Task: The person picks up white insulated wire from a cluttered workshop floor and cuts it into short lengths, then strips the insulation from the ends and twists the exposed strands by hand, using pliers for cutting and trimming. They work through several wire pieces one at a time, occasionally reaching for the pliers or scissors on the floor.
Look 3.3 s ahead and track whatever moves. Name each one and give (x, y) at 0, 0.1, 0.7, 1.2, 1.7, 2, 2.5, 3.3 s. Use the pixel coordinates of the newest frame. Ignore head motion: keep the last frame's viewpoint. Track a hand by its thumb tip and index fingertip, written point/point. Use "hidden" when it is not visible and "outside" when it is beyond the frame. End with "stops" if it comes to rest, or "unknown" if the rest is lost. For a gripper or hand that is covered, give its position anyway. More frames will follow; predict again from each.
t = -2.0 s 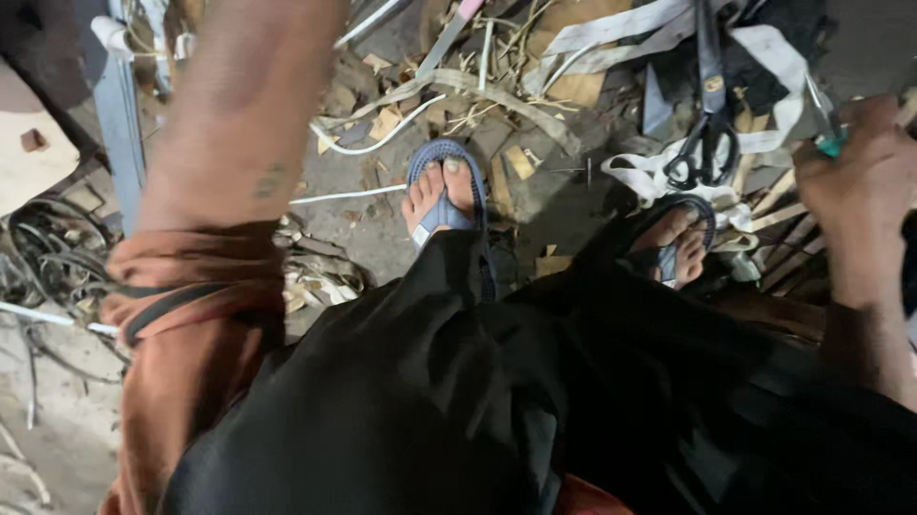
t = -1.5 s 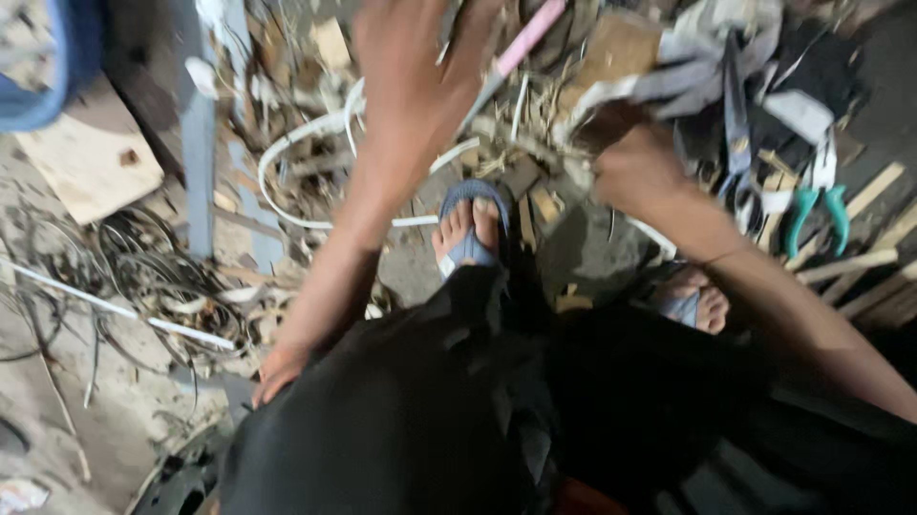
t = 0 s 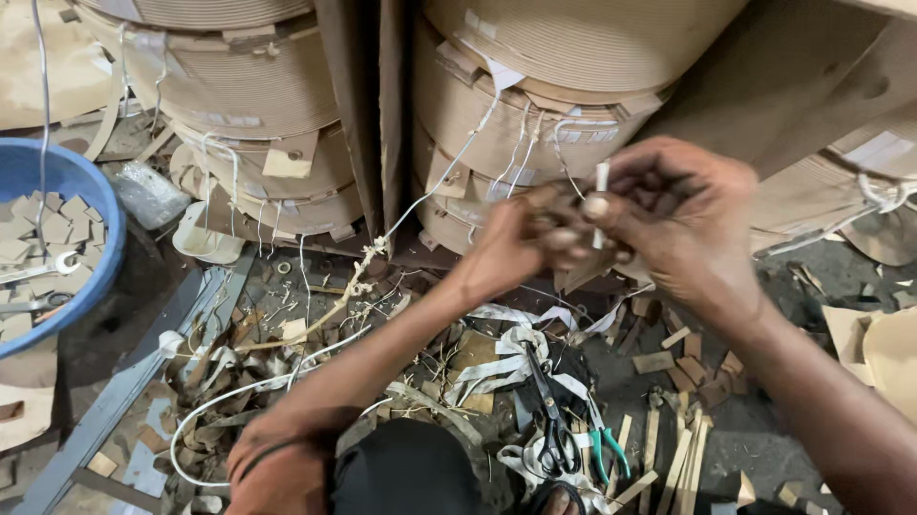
short white insulation sleeve: (600, 200) (575, 203) (575, 248) (533, 267) (532, 256) (540, 251) (546, 227) (543, 181)
thin metal lead wire: (519, 172) (519, 172) (522, 172) (540, 194) (551, 195) (556, 187) (552, 165) (544, 153)
left hand: (575, 221)/(587, 186) (505, 195)/(520, 177) (528, 152)/(534, 143) (548, 179)/(553, 166) (558, 182)/(557, 176) (560, 186)/(558, 174) (537, 178)/(556, 172) (545, 156)/(550, 167)
right hand: (593, 203)/(599, 182) (572, 210)/(578, 199) (563, 216)/(561, 207) (529, 237)/(533, 235) (542, 219)/(547, 227) (547, 211)/(551, 224) (559, 170)/(570, 173) (538, 194)/(536, 191)

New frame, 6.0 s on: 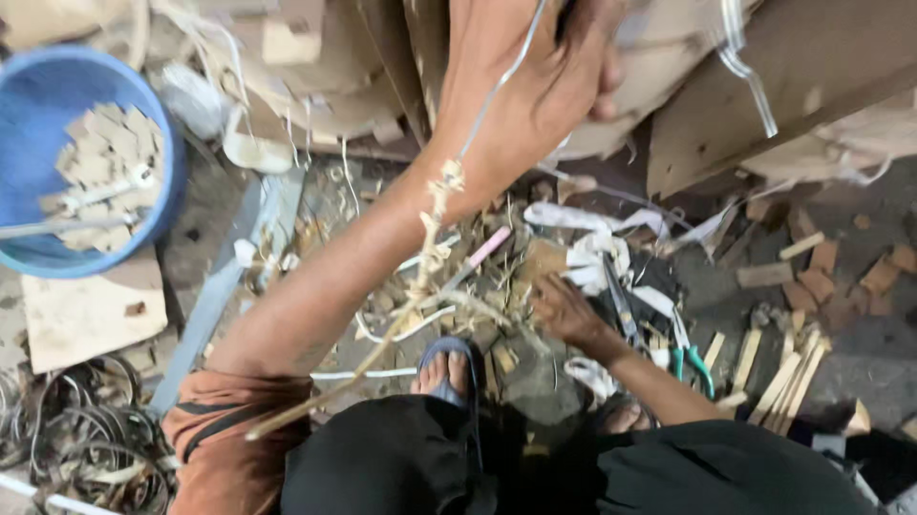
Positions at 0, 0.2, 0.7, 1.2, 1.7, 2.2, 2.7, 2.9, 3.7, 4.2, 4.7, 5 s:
short white insulation sleeve: hidden hidden (587, 213) (575, 133) (577, 136) (581, 135) (581, 112) (594, 61) outside outside (599, 4) (604, 33)
left hand: outside outside (600, 11)/(631, 4) (606, 9)/(633, 17) (610, 15)/(634, 18) (610, 18)/(635, 13) outside/(642, 4) outside/(637, 13) outside/(618, 0) outside/(596, 11) outside/(572, 5) outside/(592, 9)
right hand: (537, 312)/(530, 294) (542, 312)/(533, 293) (593, 233)/(587, 221) (582, 115)/(572, 111) (586, 114)/(576, 107) (591, 116)/(578, 110) (602, 86)/(574, 87) (612, 46)/(586, 43) (596, 9)/(546, 45) (577, 26)/(511, 85) (552, 42)/(503, 101) (559, 55)/(493, 111)

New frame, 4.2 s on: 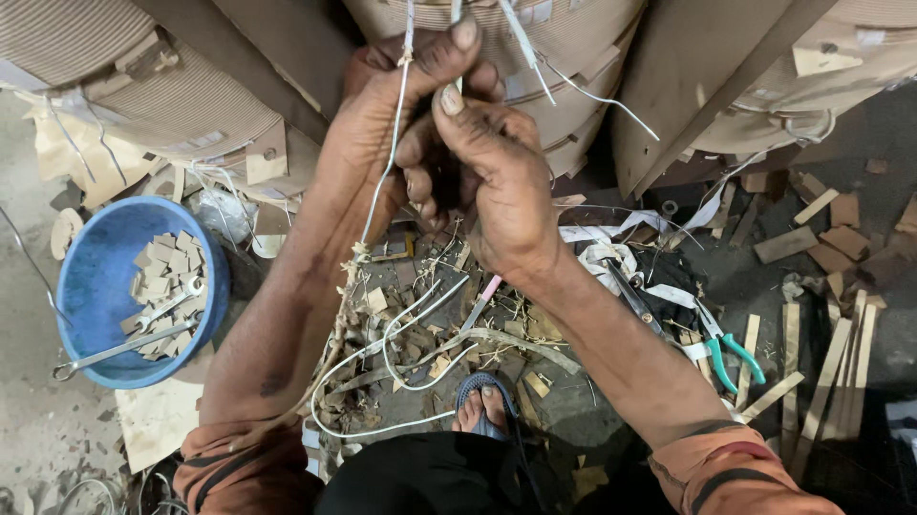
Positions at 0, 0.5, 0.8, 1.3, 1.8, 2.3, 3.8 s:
short white insulation sleeve: (457, 60) (455, 74) (461, 95) (458, 75) (449, 36) (482, 25) (474, 14)
thin metal lead wire: (612, 102) (612, 102) (612, 102) (612, 102) (612, 102) (612, 102) (492, 90)
thin metal lead wire: hidden hidden hidden hidden (449, 108) (480, 82) (463, 66)
left hand: (460, 34)/(470, 73) (459, 55)/(458, 71) (456, 61)/(470, 71) (418, 51)/(446, 76) (344, 96)/(371, 63) (425, 71)/(471, 41) (454, 74)/(492, 28)
right hand: (447, 93)/(417, 148) (441, 106)/(421, 159) (446, 116)/(415, 169) (452, 84)/(423, 122) (579, 84)/(523, 109) (478, 96)/(483, 84) (471, 83)/(504, 47)

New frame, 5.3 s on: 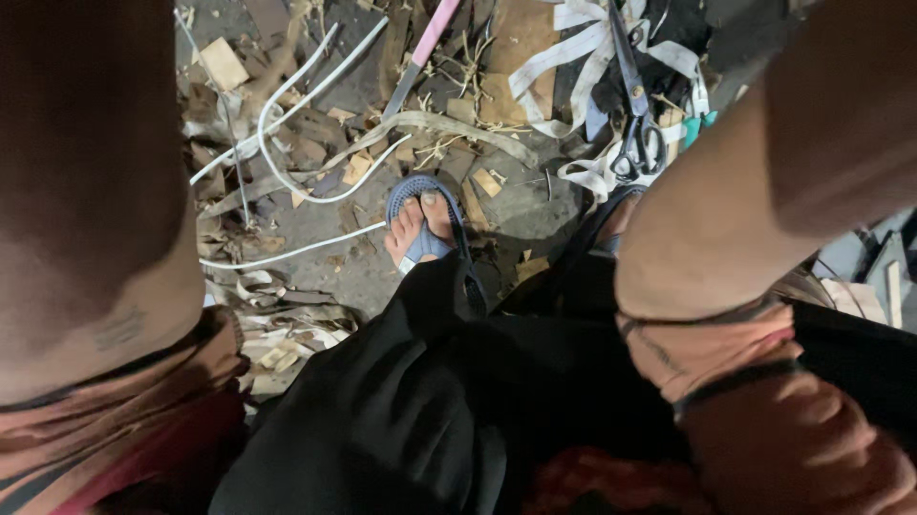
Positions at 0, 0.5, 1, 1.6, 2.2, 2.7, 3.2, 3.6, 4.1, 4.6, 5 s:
teal-handled pliers: (698, 122) (698, 122) (698, 122) (674, 154) outside outside outside hidden outside outside outside
left hand: (676, 41)/outside (889, 127)/(909, 105) unknown

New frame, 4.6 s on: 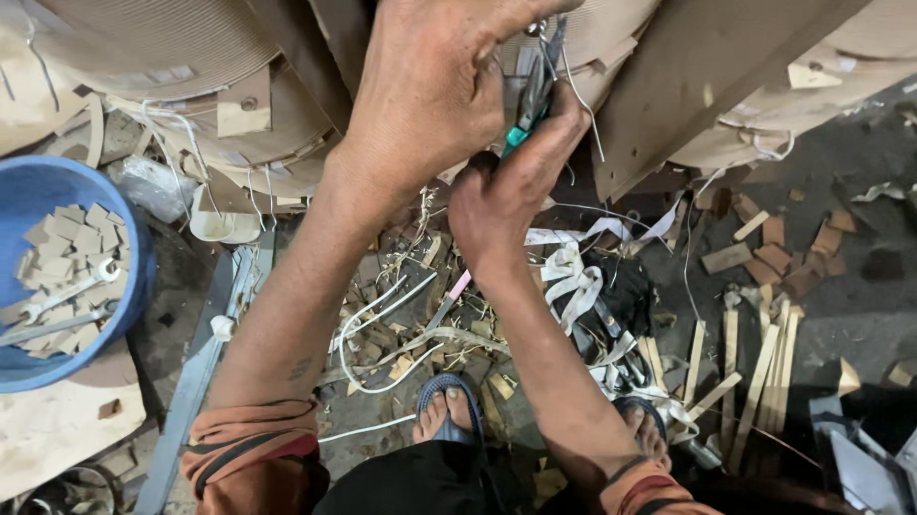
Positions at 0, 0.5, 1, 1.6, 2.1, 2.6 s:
teal-handled pliers: (527, 117) (536, 129) (523, 124) (514, 123) (507, 132) (520, 131)
left hand: (491, 58)/outside (468, 65)/(522, 26) (471, 62)/(509, 33) (467, 64)/(481, 50) (475, 61)/(492, 47) (490, 48)/(489, 42)
right hand: (493, 164)/(554, 94) (514, 166)/(571, 102) (510, 163)/(554, 99) (490, 162)/(535, 93) (470, 160)/(485, 109) (499, 151)/(502, 90)

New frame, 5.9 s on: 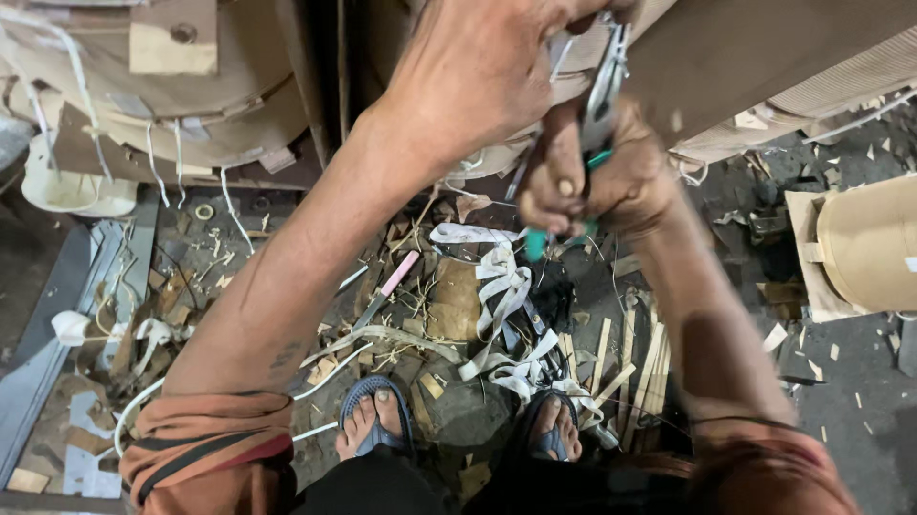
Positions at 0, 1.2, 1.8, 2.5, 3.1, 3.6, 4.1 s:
teal-handled pliers: (595, 136) (631, 69) (612, 95) (589, 97) (570, 165) (544, 117) (556, 99)
left hand: (549, 42)/outside (584, 51)/outside outside (590, 15)/outside (598, 53)/outside (526, 24)/outside outside
right hand: (547, 187)/(553, 184) (590, 147)/(585, 79) (621, 172)/(588, 166) (587, 179)/(563, 159) (577, 217)/(538, 205) (554, 201)/(519, 147) (561, 168)/(538, 88)

